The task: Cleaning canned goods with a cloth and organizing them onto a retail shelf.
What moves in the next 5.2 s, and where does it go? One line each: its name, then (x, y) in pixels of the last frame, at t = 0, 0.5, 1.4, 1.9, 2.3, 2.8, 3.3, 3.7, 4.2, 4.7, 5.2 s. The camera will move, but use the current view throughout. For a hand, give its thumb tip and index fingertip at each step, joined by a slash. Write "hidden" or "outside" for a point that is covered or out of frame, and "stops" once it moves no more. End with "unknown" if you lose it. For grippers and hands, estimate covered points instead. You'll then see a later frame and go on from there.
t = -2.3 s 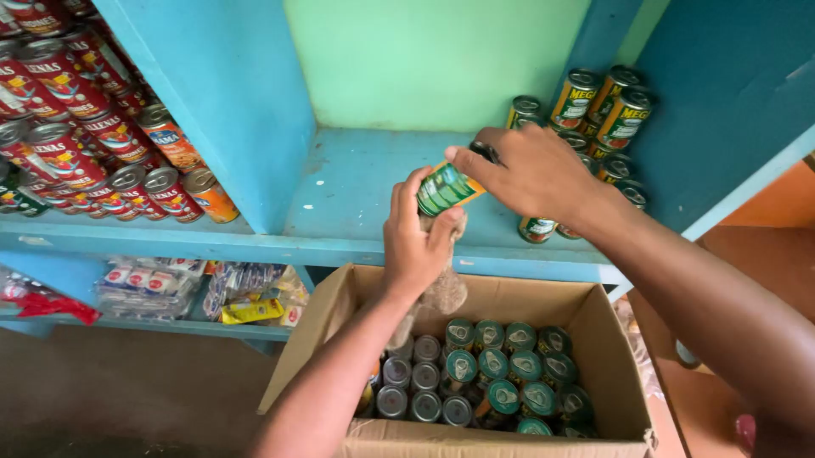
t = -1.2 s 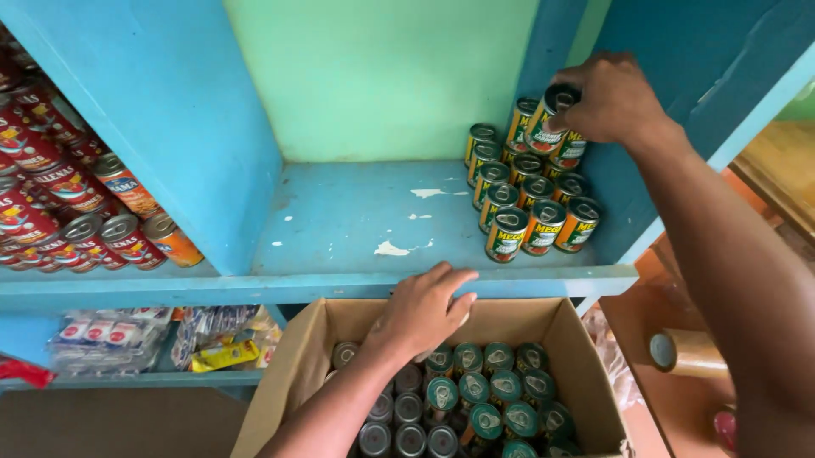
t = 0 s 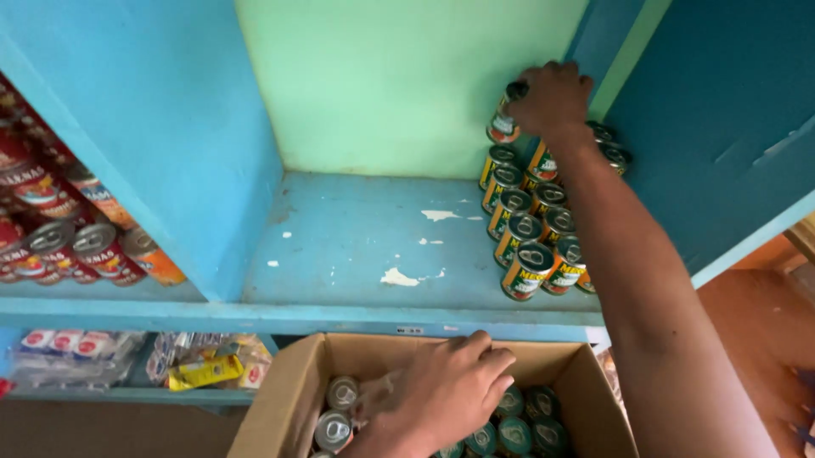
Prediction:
green Mega sardine can: (508, 113) (509, 130) (512, 134) (508, 134) (507, 134) (514, 140) stops
green Mega sardine can: (442, 441) (442, 441) (442, 441) (442, 441) (442, 441) (442, 441) (442, 441) (442, 441) (442, 431) (442, 421) (548, 288)
beige cleaning cloth: (374, 396) (367, 400) (367, 396) (370, 399) (369, 398) (372, 387) (410, 372) (392, 324) (437, 352) (418, 322) (404, 291)
left hand: (505, 375)/(506, 357) (501, 381)/(496, 364) (499, 377)/(490, 367) (498, 383)/(489, 371) (498, 380)/(490, 365) (442, 353)/(474, 342) (423, 307)/(435, 282) (364, 259)/(375, 244) (442, 294)/(455, 261) (423, 267)/(412, 267) (369, 237)/(379, 231)
right hand: (512, 108)/(528, 80) (504, 125)/(522, 108) (521, 133)/(516, 111) (533, 122)/(520, 123) (515, 116)/(513, 105) unknown

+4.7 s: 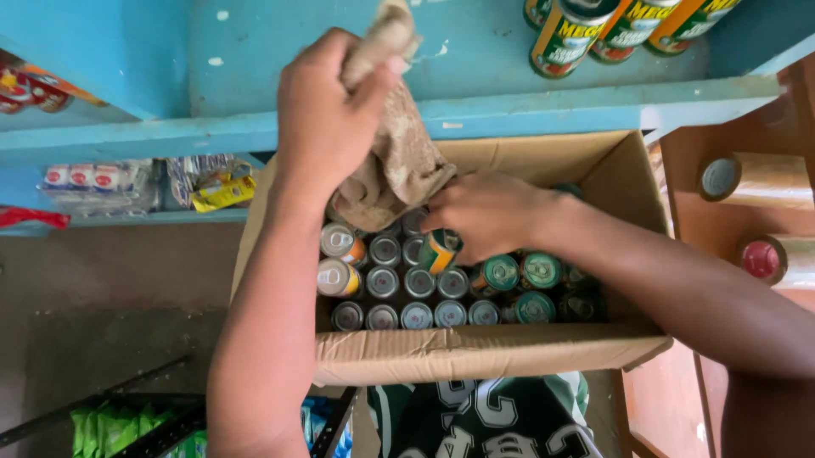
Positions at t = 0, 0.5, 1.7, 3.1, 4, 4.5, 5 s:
green Mega sardine can: (439, 251) (581, 74) (526, 110) (528, 110) (515, 131) (523, 122) (539, 175)
beige cleaning cloth: (392, 146) (356, 103) (466, 183) (405, 116) (456, 134) (460, 151) (341, 122)
left hand: (390, 64)/(374, 65) (267, 8)/(304, 3) (488, 126)/(474, 116) (426, 87)/(418, 74) (488, 135)/(478, 135) (480, 127)/(481, 131) (218, 24)/(238, 22)
right hand: (471, 253)/(433, 227) (640, 52)/outside (470, 138)/(492, 70) (477, 143)/(525, 58) (486, 147)/(488, 91) (488, 128)/(505, 80) (486, 201)/(558, 131)

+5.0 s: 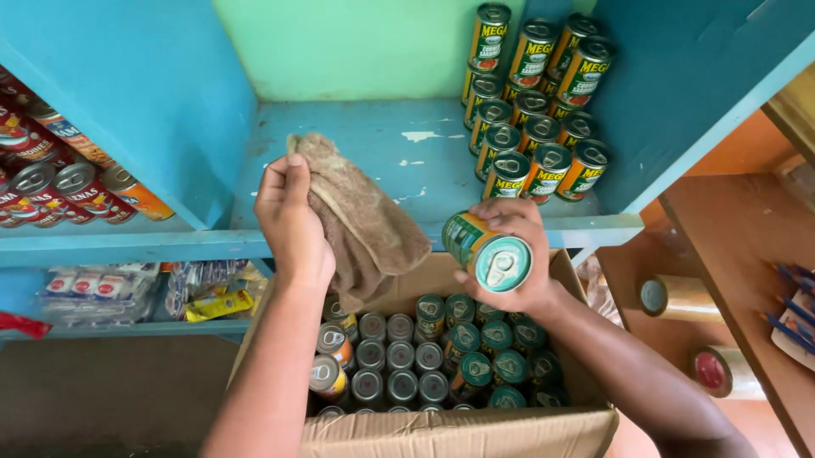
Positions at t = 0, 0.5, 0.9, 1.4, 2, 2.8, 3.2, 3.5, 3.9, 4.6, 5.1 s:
green Mega sardine can: (486, 251) (475, 245) (479, 251) (486, 243) (481, 236) (476, 238) (466, 239) (463, 242) (460, 243) (463, 236) (459, 243)
beige cleaning cloth: (359, 219) (386, 254) (439, 233) (449, 229) (438, 218) (428, 295) (410, 320) (407, 330) (402, 332) (401, 316) (398, 329)
left hand: (296, 163)/(307, 163) (379, 181)/(380, 183) (449, 240)/(447, 231) (469, 269)/(476, 252) (465, 252)/(469, 235) (457, 244)/(463, 223) (442, 238)/(444, 230) (437, 236)/(443, 235) (428, 235)/(435, 236) (420, 219)/(433, 219) (429, 237)/(433, 239)
right hand: (455, 270)/(493, 222) (444, 261)/(480, 226) (449, 268)/(488, 232) (453, 261)/(484, 216) (454, 253)/(481, 208) (453, 258)/(469, 206) (452, 249)/(453, 211) (448, 252)/(447, 215) (448, 263)/(441, 218) (443, 258)/(450, 214) (446, 261)/(438, 219)

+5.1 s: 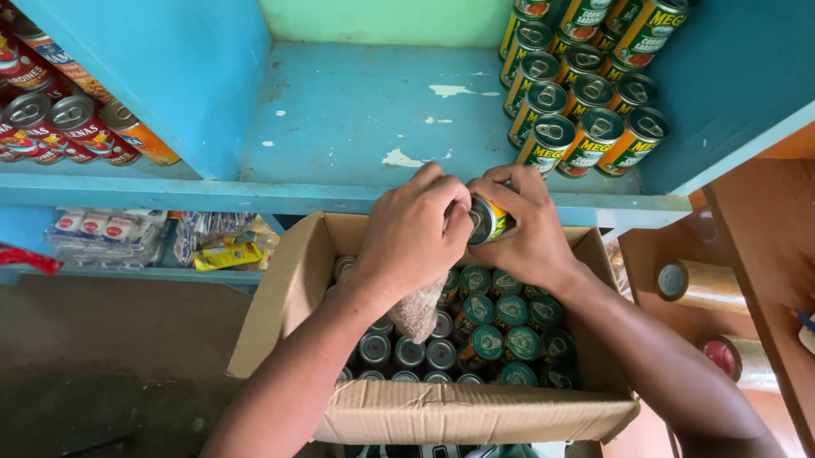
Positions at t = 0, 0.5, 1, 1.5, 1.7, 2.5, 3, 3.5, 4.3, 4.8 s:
green Mega sardine can: (488, 218) (503, 198) (501, 223) (528, 200) (531, 199) (521, 205) (502, 214) (501, 209) (499, 211) (508, 205)
beige cleaning cloth: (418, 308) (424, 263) (485, 178) (497, 182) (498, 180) (485, 221) (477, 220) (461, 232) (432, 222) (448, 228)
left hand: (459, 210)/(462, 212) (430, 164)/(442, 156) (501, 207)/(516, 200) (521, 228)/(508, 198) (523, 230)/(512, 198) (508, 213)/(497, 201) (492, 211)/(487, 209) (477, 204)/(479, 201) (441, 173)/(441, 172) (454, 180)/(456, 183)
right hand: (471, 236)/(468, 190) (477, 231)/(487, 173) (462, 241)/(471, 194) (477, 215)/(502, 169) (479, 212)/(502, 168) (485, 201)/(513, 170) (483, 216)/(490, 186) (483, 221)/(486, 187) (466, 230)/(499, 187) (471, 229)/(511, 181)

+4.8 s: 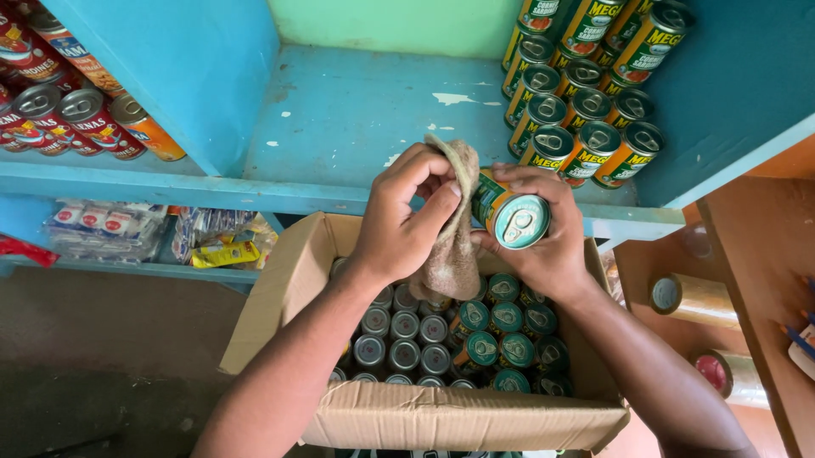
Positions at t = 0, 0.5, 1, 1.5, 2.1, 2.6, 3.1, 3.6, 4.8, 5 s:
green Mega sardine can: (511, 210) (518, 213) (513, 212) (507, 205) (522, 213) (518, 190) (514, 183) (529, 162) (521, 188) (503, 203)
beige cleaning cloth: (452, 229) (484, 210) (473, 210) (481, 220) (498, 232) (486, 240) (452, 235) (425, 217) (478, 215) (476, 187)
left hand: (460, 183)/(462, 185) (505, 220)/(500, 211) (489, 206)/(488, 205) (487, 211)/(481, 210) (508, 221)/(521, 202) (514, 228)/(490, 183) (460, 161)/(453, 163) (434, 151)/(438, 139) (487, 203)/(488, 189) (483, 196)/(488, 190)
right hand: (473, 232)/(514, 186) (475, 223)/(513, 184) (477, 210)/(505, 181) (482, 211)/(496, 168) (474, 217)/(496, 162) (484, 204)/(520, 149) (485, 207)/(516, 148) (543, 175)/(557, 132) (483, 206)/(514, 159) (470, 219)/(488, 174)

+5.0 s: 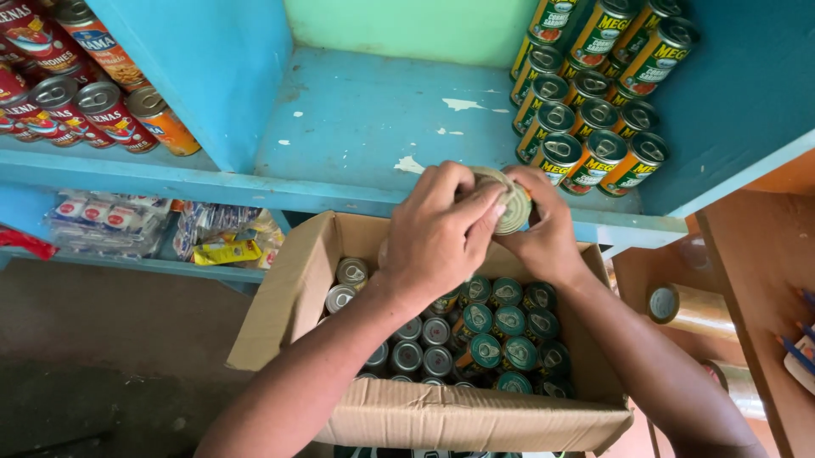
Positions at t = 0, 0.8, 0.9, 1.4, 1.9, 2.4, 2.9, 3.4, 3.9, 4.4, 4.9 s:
green Mega sardine can: (512, 209) (523, 201) (524, 203) (535, 193) (490, 239) (516, 234) (591, 188) (585, 204) (563, 185) (497, 226) (503, 224)
beige cleaning cloth: (492, 191) (512, 212) (517, 217) (469, 209) (435, 209) (439, 219) (472, 215) (491, 208) (456, 224) (423, 207) (434, 228)
left hand: (498, 199)/(502, 194) (517, 223)/(530, 212) (520, 236)/(533, 226) (471, 182)/(477, 168) (404, 142)/(413, 140) (427, 153)/(439, 157) (469, 223)/(461, 198) (495, 233)/(476, 151) (447, 180)/(459, 179) (426, 155)/(426, 146) (414, 162)/(412, 178)
right hand: (479, 223)/(499, 180) (490, 212)/(507, 180) (494, 209)/(513, 177) (498, 221)/(518, 174) (485, 281)/(466, 223) (511, 286)/(484, 223) (599, 224)/(571, 142) (591, 246)/(574, 151) (555, 225)/(547, 152) (494, 274)/(467, 210) (497, 277)/(473, 210)

